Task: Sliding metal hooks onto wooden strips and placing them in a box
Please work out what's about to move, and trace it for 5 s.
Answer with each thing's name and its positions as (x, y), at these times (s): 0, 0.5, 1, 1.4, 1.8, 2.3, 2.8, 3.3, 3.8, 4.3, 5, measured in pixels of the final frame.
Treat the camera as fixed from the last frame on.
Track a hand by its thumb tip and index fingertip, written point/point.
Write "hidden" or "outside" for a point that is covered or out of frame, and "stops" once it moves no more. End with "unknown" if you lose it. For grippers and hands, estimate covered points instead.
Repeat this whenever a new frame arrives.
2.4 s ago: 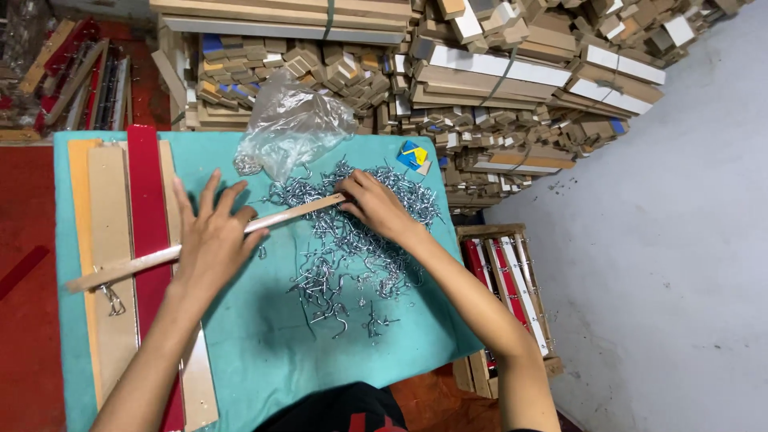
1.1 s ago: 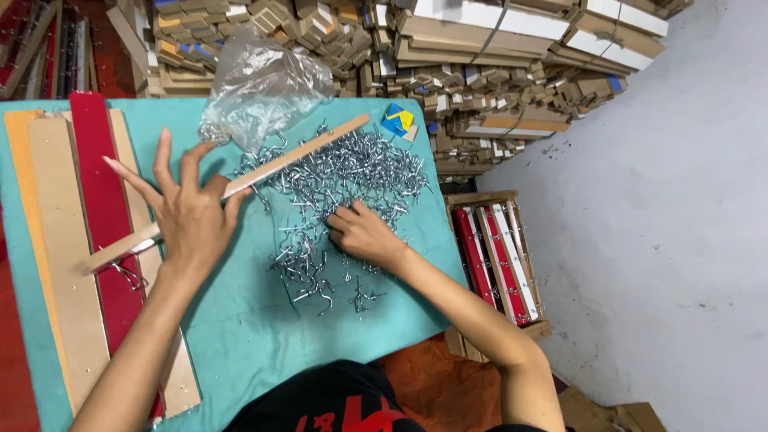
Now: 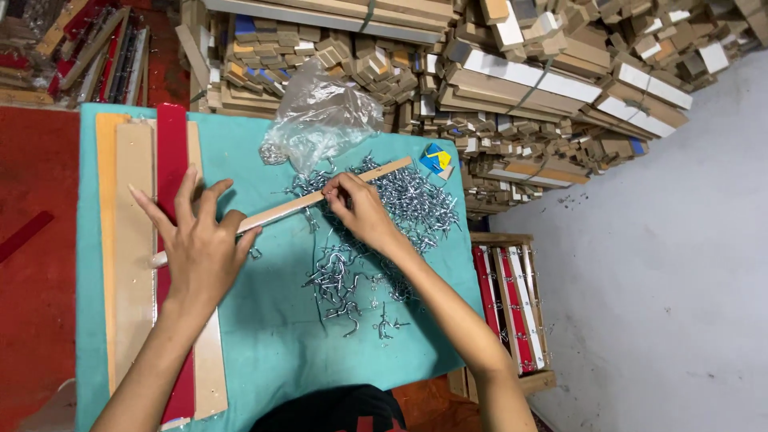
left hand: (256, 232)/(238, 227) (234, 243)/(216, 234) (219, 247)/(203, 240) (219, 244)/(204, 242) (220, 247)/(203, 244) (215, 247)/(198, 243) (205, 249)/(196, 243) stops
right hand: (328, 196)/(325, 195) (268, 220)/(272, 219) (214, 240)/(211, 238) (213, 241)/(209, 240) (212, 247)/(210, 244) (210, 246)/(218, 252) (202, 236)/(213, 241) (214, 241)/(224, 240) (214, 244)/(217, 245) (219, 236)/(223, 230) (217, 240)/(214, 240)

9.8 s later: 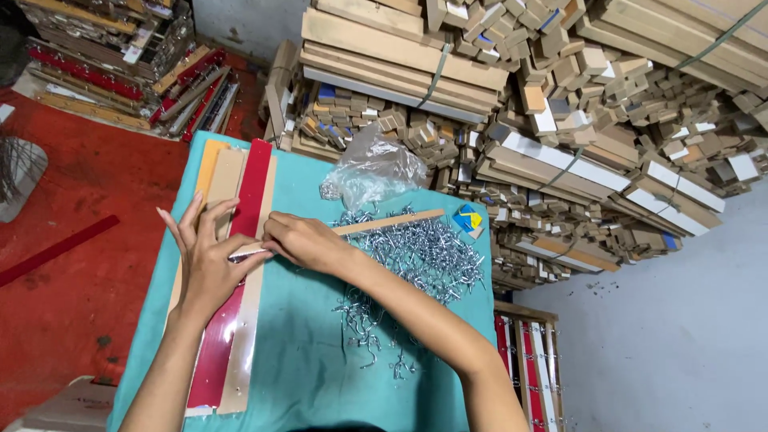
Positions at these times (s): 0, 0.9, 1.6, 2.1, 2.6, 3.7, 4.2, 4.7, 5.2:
beige wooden strip with hooks: (332, 232) (332, 233) (334, 234) (331, 233) (333, 234) (331, 232) (329, 229) (326, 229) (387, 239)
left hand: (270, 253)/(257, 244) (268, 252)/(255, 243) (270, 254)/(254, 245) (270, 257)/(257, 245) (271, 258)/(258, 245) (269, 250)/(261, 243) (264, 229)/(260, 230) (330, 254)/(329, 216) (379, 255)/(390, 226)
right hand: (264, 245)/(273, 241) (264, 248)/(271, 244) (267, 250)/(261, 248) (266, 251)/(263, 245) (267, 251)/(260, 244) (342, 241)/(338, 232) (360, 233)/(363, 213) (354, 242)/(358, 219) (406, 257)/(419, 235)

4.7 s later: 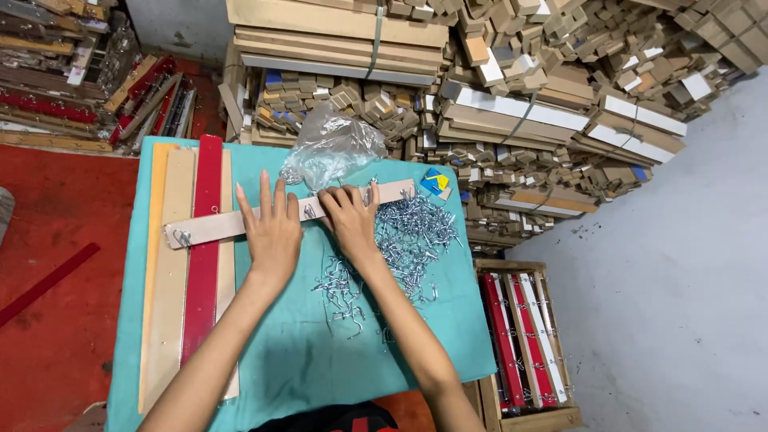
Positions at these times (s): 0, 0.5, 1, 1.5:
beige wooden strip with hooks: (292, 211) (352, 210) (506, 261) (535, 324)
left hand: (300, 234)/(290, 196) (348, 228)/(351, 196) (504, 270)/(513, 255) (529, 320)/(542, 316)
right hand: (324, 220)/(322, 196) (375, 225)/(382, 200) (519, 292)/(534, 272) (530, 348)/(545, 338)

